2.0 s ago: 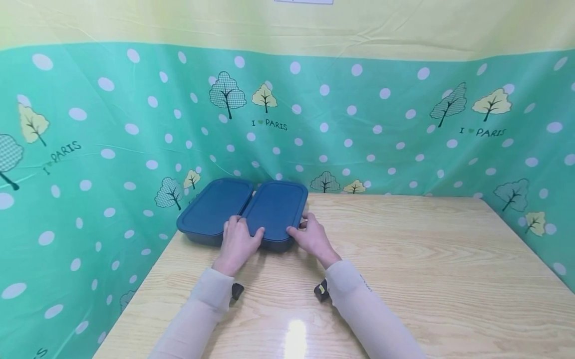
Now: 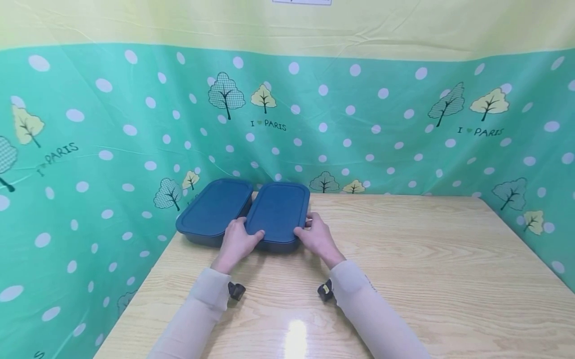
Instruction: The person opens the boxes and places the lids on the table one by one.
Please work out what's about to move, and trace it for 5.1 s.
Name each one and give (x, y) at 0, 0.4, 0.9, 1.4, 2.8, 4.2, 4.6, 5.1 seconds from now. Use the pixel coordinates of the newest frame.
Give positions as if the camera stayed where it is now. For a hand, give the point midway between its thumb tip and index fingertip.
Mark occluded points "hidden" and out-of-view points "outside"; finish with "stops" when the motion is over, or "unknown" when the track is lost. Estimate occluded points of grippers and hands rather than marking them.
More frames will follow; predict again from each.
dark blue lidded box: (278, 216) (279, 216) (281, 216) (283, 216) (288, 218) (293, 219) stops
left hand: (250, 226) (251, 226) (253, 225) (255, 226) (261, 228) (267, 228) stops
right hand: (297, 222) (300, 222) (301, 222) (303, 222) (310, 222) (317, 221) stops

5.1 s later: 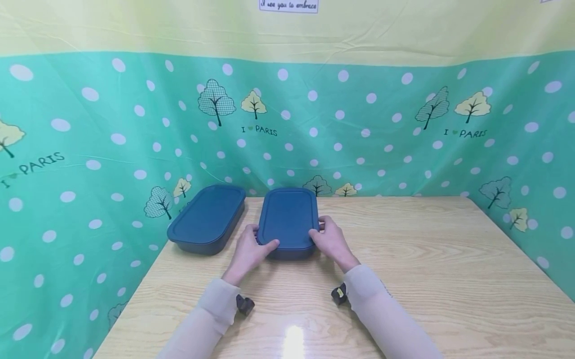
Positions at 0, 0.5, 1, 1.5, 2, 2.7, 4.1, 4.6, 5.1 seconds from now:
dark blue lidded box: (288, 222) (289, 222) (291, 223) (295, 222) (297, 222) (301, 221) (308, 222) (311, 222) (313, 222)
left hand: (263, 234) (264, 234) (266, 234) (269, 234) (273, 234) (277, 234) (286, 234) (288, 233) (291, 233)
right hand: (313, 224) (313, 224) (316, 224) (319, 224) (322, 223) (325, 223) (334, 222) (337, 222) (340, 222)

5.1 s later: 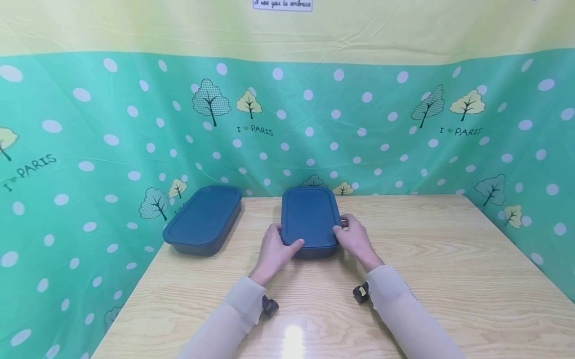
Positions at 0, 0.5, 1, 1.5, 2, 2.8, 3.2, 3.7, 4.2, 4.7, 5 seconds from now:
dark blue lidded box: (310, 221) (312, 222) (314, 221) (315, 220) (318, 220) (321, 220) (323, 220) (326, 220) (328, 220) stops
left hand: (288, 233) (290, 233) (290, 233) (293, 233) (296, 233) (300, 232) (301, 232) (304, 233) (306, 233) stops
right hand: (337, 221) (338, 221) (340, 220) (342, 220) (345, 219) (349, 220) (351, 219) (353, 220) (356, 220) (359, 220) (361, 220)

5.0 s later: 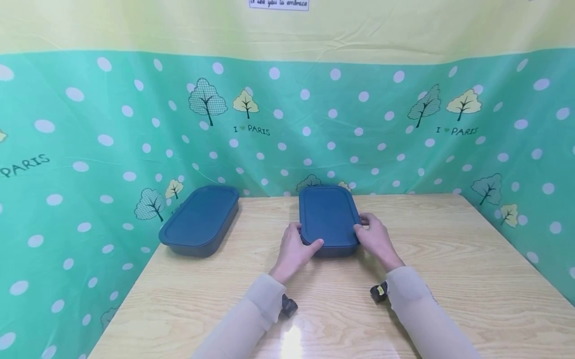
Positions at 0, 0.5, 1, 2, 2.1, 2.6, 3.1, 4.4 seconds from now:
dark blue lidded box: (329, 220) (331, 220) (333, 219) (336, 219) (336, 219) (338, 218) stops
left hand: (308, 233) (310, 233) (312, 232) (315, 231) (316, 231) (317, 231) stops
right hand: (358, 220) (360, 219) (363, 219) (366, 219) (367, 219) (368, 218) (370, 218) (373, 219)

